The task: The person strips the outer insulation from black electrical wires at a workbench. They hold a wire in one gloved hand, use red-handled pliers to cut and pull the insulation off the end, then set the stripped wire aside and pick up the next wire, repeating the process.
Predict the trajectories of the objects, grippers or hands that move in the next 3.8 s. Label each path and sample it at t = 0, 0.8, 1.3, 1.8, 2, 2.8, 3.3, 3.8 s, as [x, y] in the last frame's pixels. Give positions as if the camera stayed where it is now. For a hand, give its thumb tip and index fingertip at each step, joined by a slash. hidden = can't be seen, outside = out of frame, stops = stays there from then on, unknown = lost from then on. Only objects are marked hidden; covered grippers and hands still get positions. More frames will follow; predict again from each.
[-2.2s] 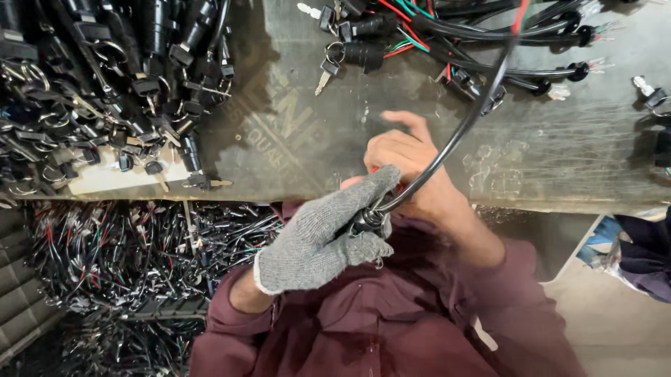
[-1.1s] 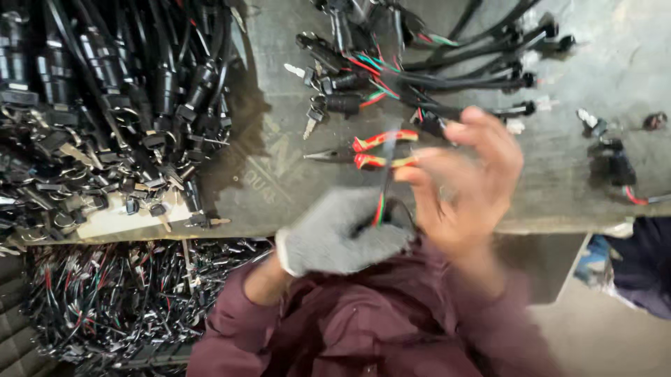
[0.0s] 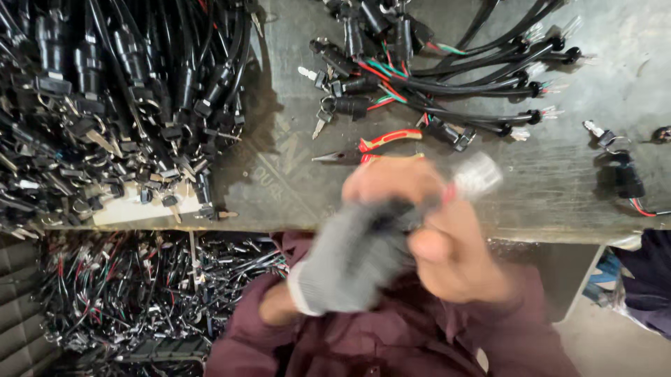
black key switch with cable: [404, 215] [349, 165] [301, 212] [291, 214] [293, 201] [285, 185] [319, 210] [333, 130]
left hand: [389, 253]/[390, 218] [341, 222]/[360, 225] [367, 218]/[343, 194] [361, 213]/[347, 184] [353, 214]/[341, 168] [364, 212]/[352, 194] [373, 246]/[381, 210] [358, 197]/[366, 182]
right hand: [408, 247]/[413, 234] [411, 169]/[376, 152] [382, 212]/[368, 190] [382, 212]/[369, 184] [372, 212]/[365, 180] [367, 204]/[361, 198] [375, 240]/[352, 230] [365, 208]/[363, 184]

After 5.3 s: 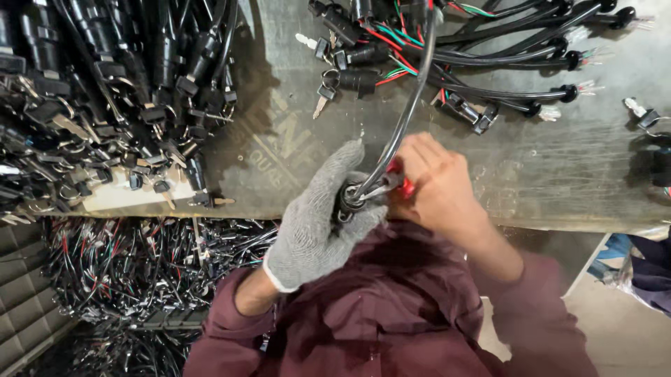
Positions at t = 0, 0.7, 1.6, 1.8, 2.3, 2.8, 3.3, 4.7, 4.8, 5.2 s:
red and yellow pliers: [394, 182] [392, 197] [391, 158] [415, 141] stops
black key switch with cable: [401, 131] [414, 136] hidden hidden hidden hidden hidden hidden hidden hidden
black key switch with cable: hidden hidden hidden hidden [404, 162] [323, 235] [320, 193] [295, 198] [295, 195] [317, 141]
left hand: [376, 216]/[356, 149] [346, 206]/[352, 166] [287, 174]/[263, 142] [136, 113]/[45, 83] [386, 194]/[376, 144] [329, 198]/[330, 180] [301, 197]/[323, 188] [367, 205]/[342, 159] [371, 204]/[334, 147] [382, 201]/[363, 158]
right hand: [383, 189]/[395, 167] [383, 205]/[397, 184] [371, 173]/[401, 140] [393, 115]/[412, 72] [428, 164]/[422, 153] [346, 277]/[323, 282] [356, 225]/[356, 203] [384, 199]/[380, 165] [390, 199]/[380, 168] [392, 188]/[387, 164]

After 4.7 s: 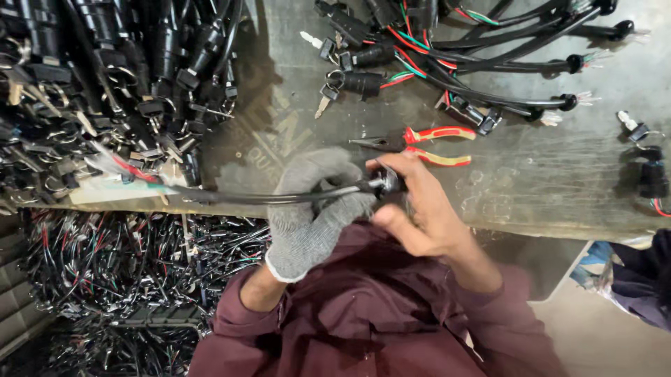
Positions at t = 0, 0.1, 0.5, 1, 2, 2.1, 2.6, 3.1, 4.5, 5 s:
red and yellow pliers: [415, 145] [415, 145] [415, 145] [415, 145] [422, 143] [468, 150] [402, 187] [394, 194] [418, 140] [418, 140]
black key switch with cable: [294, 198] [294, 195] [318, 141] [323, 127] [367, 115] [396, 125] [424, 147] [409, 131] hidden hidden
black key switch with cable: [382, 54] [382, 54] [382, 54] [382, 54] [382, 54] [382, 54] [382, 54] [382, 54] [382, 54] [421, 184]
left hand: [367, 208]/[344, 161] [371, 207]/[336, 148] [382, 205]/[364, 161] [388, 216]/[395, 180] [353, 192]/[359, 170] [367, 201]/[375, 175] [382, 221]/[362, 142] [366, 212]/[354, 164] [180, 133]/[110, 86] [393, 211]/[401, 167]
right hand: [383, 202]/[380, 168] [388, 202]/[381, 171] [390, 191]/[386, 167] [374, 197]/[385, 197] [409, 166]/[437, 139] [409, 174]/[423, 154] [387, 174]/[399, 161] [386, 200]/[401, 183] [414, 93]/[434, 69] [432, 168]/[437, 164]

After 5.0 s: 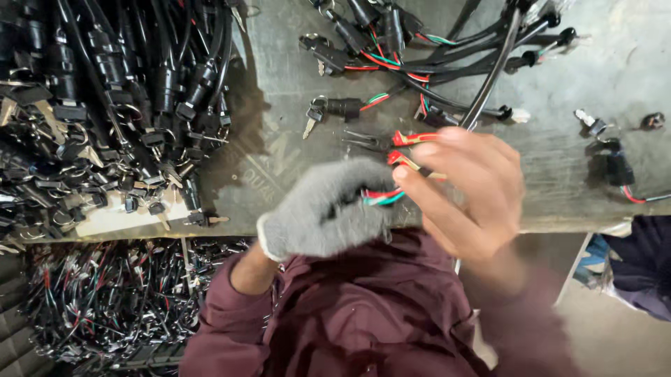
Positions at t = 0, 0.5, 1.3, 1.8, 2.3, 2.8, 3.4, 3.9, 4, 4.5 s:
black key switch with cable: [404, 188] [337, 222] [407, 262] [399, 183] [282, 224] [290, 226] [291, 211] [288, 188] [294, 169] [285, 179]
left hand: [379, 214]/[383, 174] [363, 230]/[361, 203] [390, 261]/[395, 225] [366, 219]/[374, 225] [342, 216]/[338, 201] [332, 218]/[317, 212] [340, 216]/[308, 187] [351, 208]/[338, 181] [359, 213]/[337, 173] [359, 215]/[340, 157]
right hand: [406, 170]/[408, 164] [355, 257]/[338, 253] [473, 263]/[413, 242] [527, 106]/[460, 126] [363, 205]/[362, 177] [370, 202]/[359, 175] [363, 205]/[357, 180] [371, 211]/[362, 185] [367, 207]/[367, 180] [361, 216]/[361, 187]

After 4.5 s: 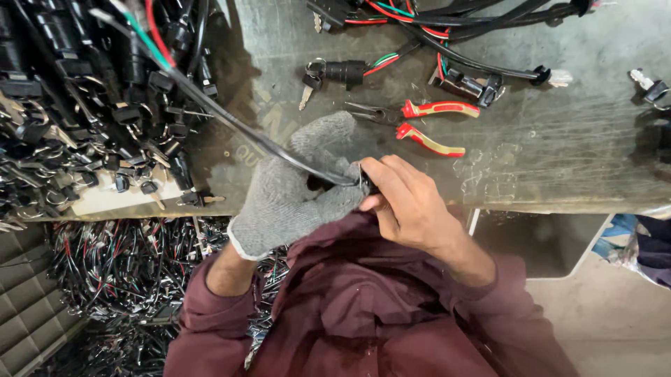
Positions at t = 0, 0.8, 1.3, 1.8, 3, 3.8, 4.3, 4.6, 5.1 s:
red and yellow pliers: [407, 120] [407, 120] [407, 120] [448, 118] [383, 176] [379, 189] [380, 170] [411, 124] [411, 124]
black key switch with cable: [281, 153] [302, 227] [328, 86] [373, 109] [375, 115] [394, 117] [399, 137] hidden hidden
left hand: [362, 196]/[340, 129] [358, 246]/[364, 219] [361, 180]/[357, 138] [360, 198]/[362, 168] [363, 207]/[334, 150] [336, 197]/[328, 150] [352, 206]/[336, 142] [160, 111]/[58, 60] [368, 141]/[330, 68]
right hand: [366, 194]/[366, 163] [367, 229]/[352, 227] [373, 178]/[379, 141] [407, 153]/[425, 128] [380, 181]/[383, 158] [368, 200]/[390, 172] [371, 162]/[380, 144] [389, 113]/[418, 67] [460, 73]/[449, 70]

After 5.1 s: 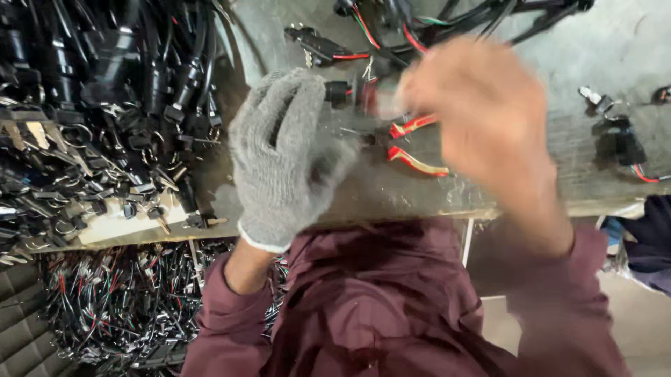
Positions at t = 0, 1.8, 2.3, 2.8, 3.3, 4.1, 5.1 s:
red and yellow pliers: [401, 140] [401, 140] [401, 140] [401, 140] [401, 140] [401, 140] [383, 189]
black key switch with cable: [388, 99] [326, 144] [283, 211] [277, 194] [295, 147] [314, 120] [424, 151]
left hand: [355, 158]/[318, 96] [326, 179]/[334, 152] [338, 207]/[320, 182] [346, 207]/[336, 184] [364, 211]/[363, 174] [348, 180]/[355, 156] [345, 220]/[337, 183]
right hand: [429, 97]/[419, 95] [391, 157]/[369, 128] [366, 200]/[353, 169] [369, 204]/[357, 176] [369, 202]/[355, 198] [356, 197]/[371, 156] [361, 180]/[385, 170]

